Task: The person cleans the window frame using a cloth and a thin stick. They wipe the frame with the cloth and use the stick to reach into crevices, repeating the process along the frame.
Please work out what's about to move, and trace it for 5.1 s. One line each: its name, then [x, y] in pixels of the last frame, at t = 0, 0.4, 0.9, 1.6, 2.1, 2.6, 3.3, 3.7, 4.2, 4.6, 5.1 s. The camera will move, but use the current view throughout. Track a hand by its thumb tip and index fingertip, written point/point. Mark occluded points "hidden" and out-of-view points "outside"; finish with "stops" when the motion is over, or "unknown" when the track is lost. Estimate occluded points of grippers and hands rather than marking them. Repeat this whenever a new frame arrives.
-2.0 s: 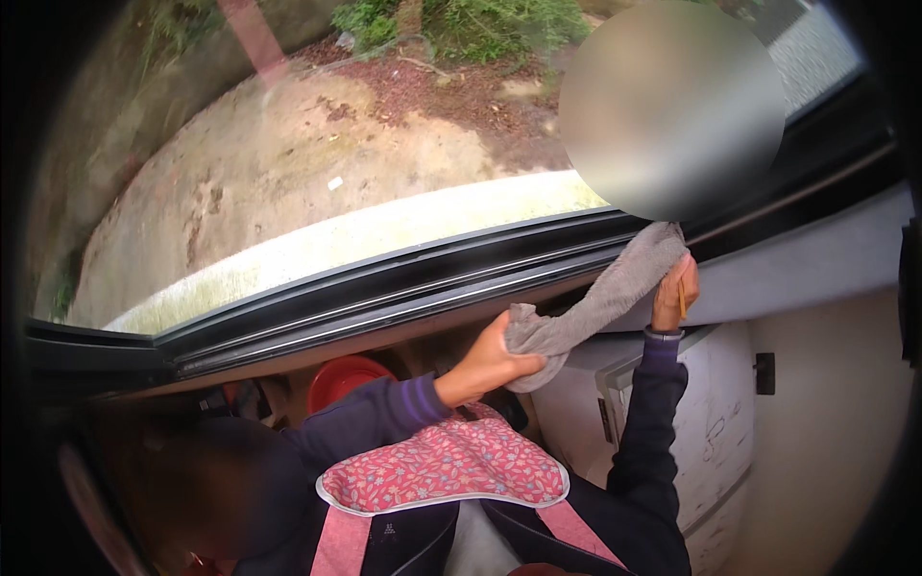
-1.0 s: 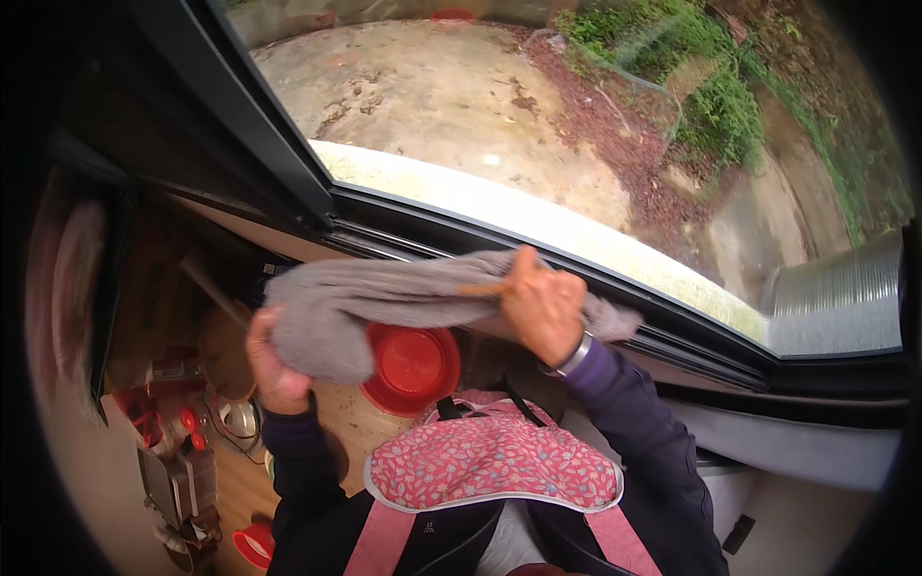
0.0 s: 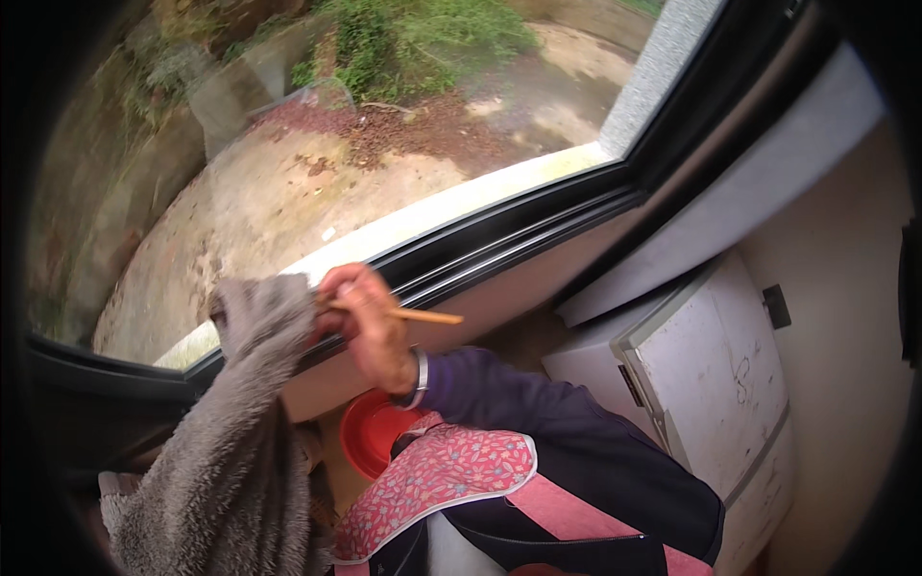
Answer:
gray cloth: [230, 439] [507, 265] [600, 259] [594, 261] [448, 296] [469, 249] [543, 241] [550, 241] [555, 278] [418, 340] [254, 437]
thin wooden stick: [392, 311] [706, 263] [672, 197] [644, 180] [654, 196] [669, 219] [688, 205] [666, 190] [595, 218] [526, 245] [294, 361]
left hand: [240, 496]/[220, 390] [393, 342]/[429, 236] [575, 306]/[575, 276] [573, 294]/[574, 265] [356, 354]/[377, 299] [369, 297]/[387, 262] [505, 274]/[501, 245] [513, 284]/[515, 249] [516, 329]/[516, 295] [354, 394]/[348, 360] [200, 542]/[185, 526]
right hand: [350, 283]/[331, 284] [695, 217]/[682, 204] [664, 181]/[657, 196] [652, 163]/[643, 165] [530, 209]/[519, 209] [649, 182]/[639, 180] [692, 180]/[685, 176] [661, 168]/[653, 170] [622, 179]/[616, 184] [519, 226]/[511, 232] [283, 363]/[271, 367]

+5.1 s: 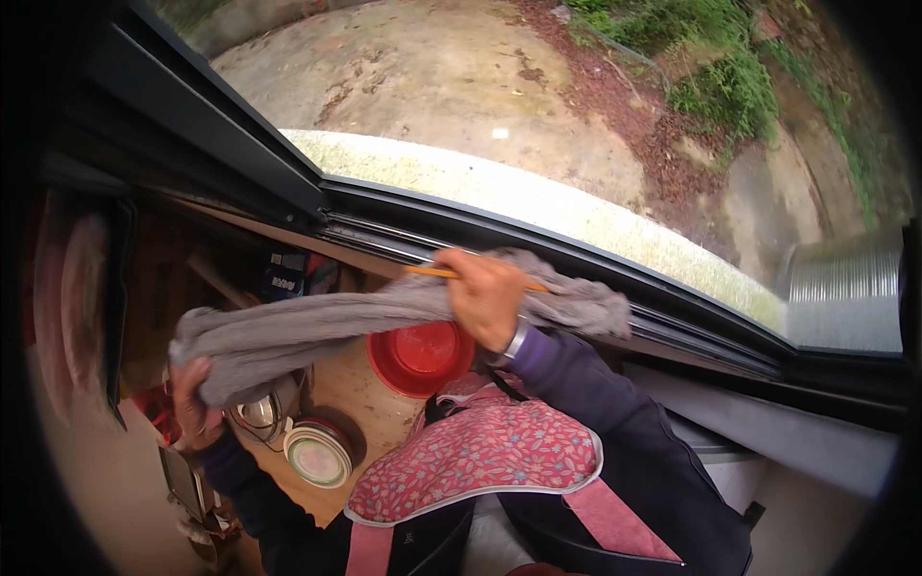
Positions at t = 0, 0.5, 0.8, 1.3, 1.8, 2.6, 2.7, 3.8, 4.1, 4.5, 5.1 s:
gray cloth: [360, 314] [221, 352] [219, 436] [305, 398] [405, 237] [378, 248] [380, 246] [329, 342] [385, 366] [364, 401] [357, 364]
thin wooden stick: [473, 278] [294, 256] [375, 307] [674, 453] [776, 419] [737, 375] [688, 407] [697, 384] [696, 350] [671, 311] [649, 306]
left hand: [201, 371]/[189, 334] [116, 492]/[89, 465] unknown
right hand: [456, 269]/[442, 264] [268, 252]/[259, 252] [281, 237]/[271, 248] [652, 406]/[682, 399] [796, 418]/[803, 398] [741, 374]/[737, 365] [698, 370]/[692, 357] [698, 364]/[681, 361] [689, 331]/[670, 333] [675, 299]/[654, 302] [633, 297]/[627, 290]

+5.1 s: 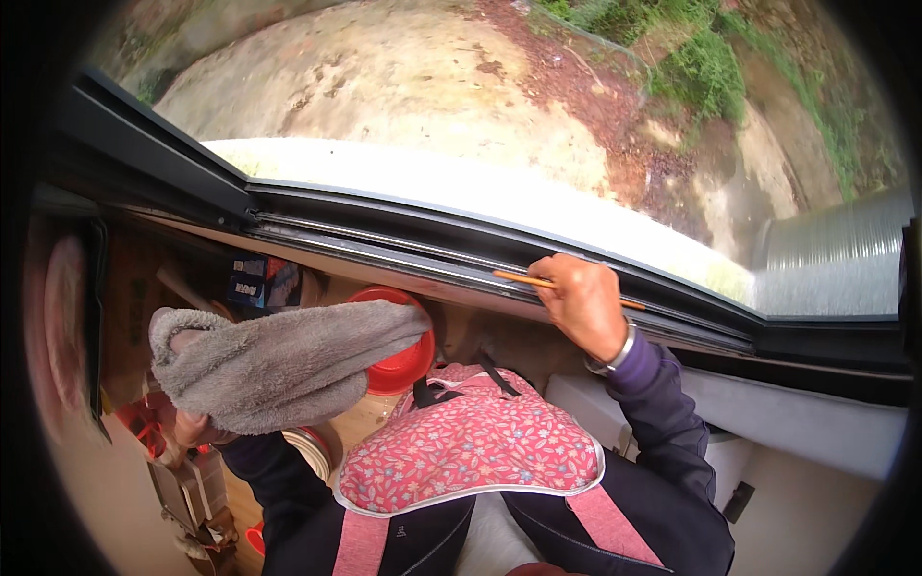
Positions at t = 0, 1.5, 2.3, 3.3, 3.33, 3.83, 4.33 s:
gray cloth: [281, 363] [292, 369] [510, 317] [655, 310] [655, 310] [674, 346] [660, 349]
thin wooden stick: [568, 289] [509, 315] [749, 371] [741, 371] [737, 371] [735, 353] [732, 336]
left hand: [194, 401]/[193, 333] [189, 386]/[205, 299] [309, 298]/[310, 173] [607, 299]/[606, 273] [607, 300]/[606, 273] [634, 399]/[640, 363] [600, 370]/[602, 337]
right hand: [549, 281]/[542, 274] [491, 327]/[490, 318] [727, 348]/[724, 370] [758, 359]/[737, 352] [752, 355]/[732, 348] [747, 303]/[745, 318] [734, 303]/[728, 318]

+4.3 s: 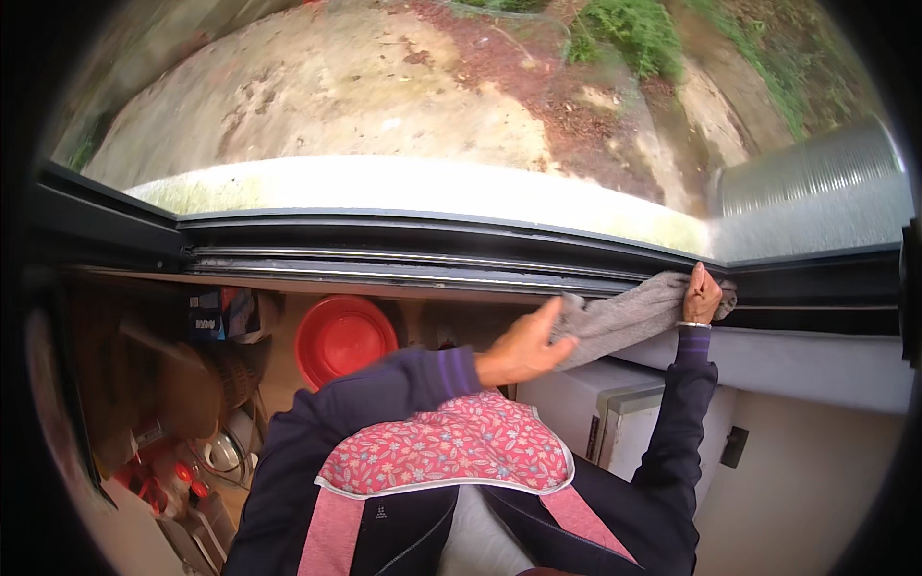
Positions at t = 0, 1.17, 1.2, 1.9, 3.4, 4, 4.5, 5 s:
gray cloth: [631, 314] [204, 421] [206, 414] [258, 278] [596, 289] [241, 290] [117, 330] [147, 374]
thin wooden stick: [702, 294] [226, 163] [239, 163] [530, 256] [743, 265] [418, 232] [212, 209] [183, 264]
left hand: [573, 342]/[570, 309] [127, 536]/[90, 483] [125, 527]/[85, 466] unknown
right hand: [700, 262]/[695, 277] [203, 156]/[219, 211] [222, 150]/[233, 204] [518, 215]/[487, 238] [727, 239]/[723, 266] [392, 213]/[418, 241] [179, 199]/[207, 215] [156, 244]/[185, 254]

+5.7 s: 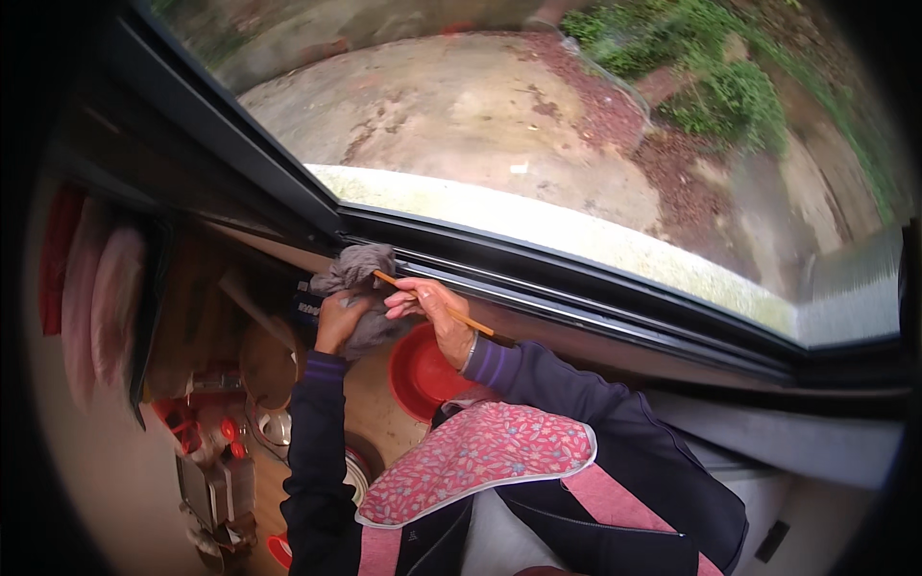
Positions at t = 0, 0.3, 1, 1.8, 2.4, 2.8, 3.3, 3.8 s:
gray cloth: [357, 284] [408, 309] [784, 393] [705, 367] [524, 290] [354, 284] [271, 324] [323, 298]
thin wooden stick: [434, 302] [537, 317] [780, 423] [703, 367] [623, 316] [416, 257] [289, 268] [463, 285]
left hand: [370, 298]/[362, 290] [379, 321]/[382, 310] [763, 364]/[766, 350] [649, 376]/[666, 344] [424, 261]/[418, 249] [238, 306]/[230, 291] [183, 380]/[175, 362] [256, 315]/[248, 291]
right hand: [428, 286]/[401, 281] [544, 310]/[509, 289] [790, 416]/[793, 402] [779, 353]/[783, 357] [644, 300]/[647, 308] [438, 255]/[447, 259] [311, 256]/[318, 253] [449, 268]/[441, 281]

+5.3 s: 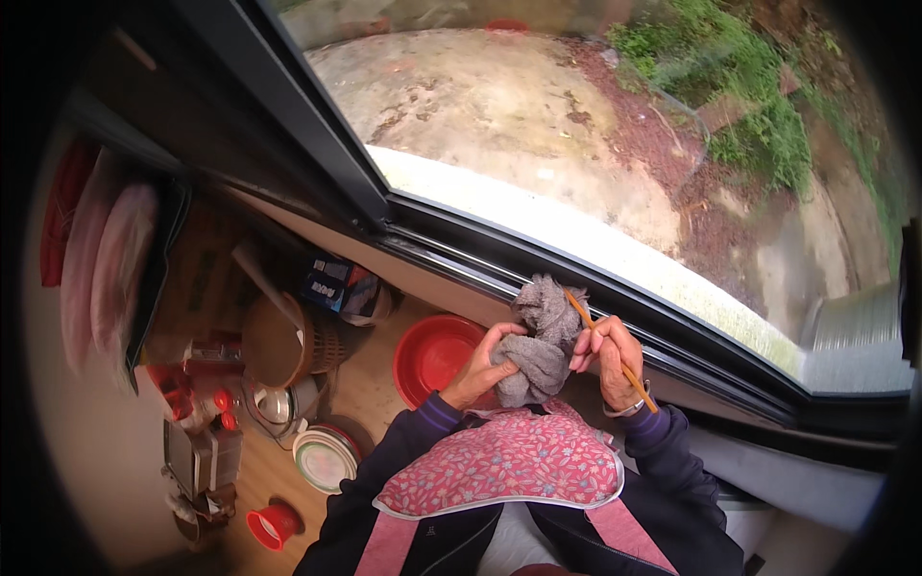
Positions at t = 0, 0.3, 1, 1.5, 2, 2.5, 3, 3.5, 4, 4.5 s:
gray cloth: [539, 343] [486, 331] [483, 320] [455, 309] [444, 300] [481, 329] [485, 323] [460, 319] [460, 321] [425, 305]
thin wooden stick: [611, 351] [542, 313] [519, 301] [481, 274] [480, 270] [562, 310] [559, 299] [505, 268] [496, 264] [450, 271]
left hand: [519, 361]/[525, 331] [465, 332]/[481, 303] [474, 311]/[476, 291] [441, 305]/[449, 289] [435, 304]/[433, 280] [463, 364]/[472, 319] [465, 345]/[469, 311] [443, 329]/[445, 303] [448, 332]/[447, 308] [429, 307]/[425, 290]
right hand: [607, 330]/[597, 343] [527, 293]/[521, 306] [489, 282]/[492, 283] [458, 263]/[461, 265] [452, 258]/[456, 262] [550, 306]/[544, 319] [521, 279]/[518, 294] [470, 255]/[465, 267] [461, 255]/[461, 266] [419, 256]/[426, 256]

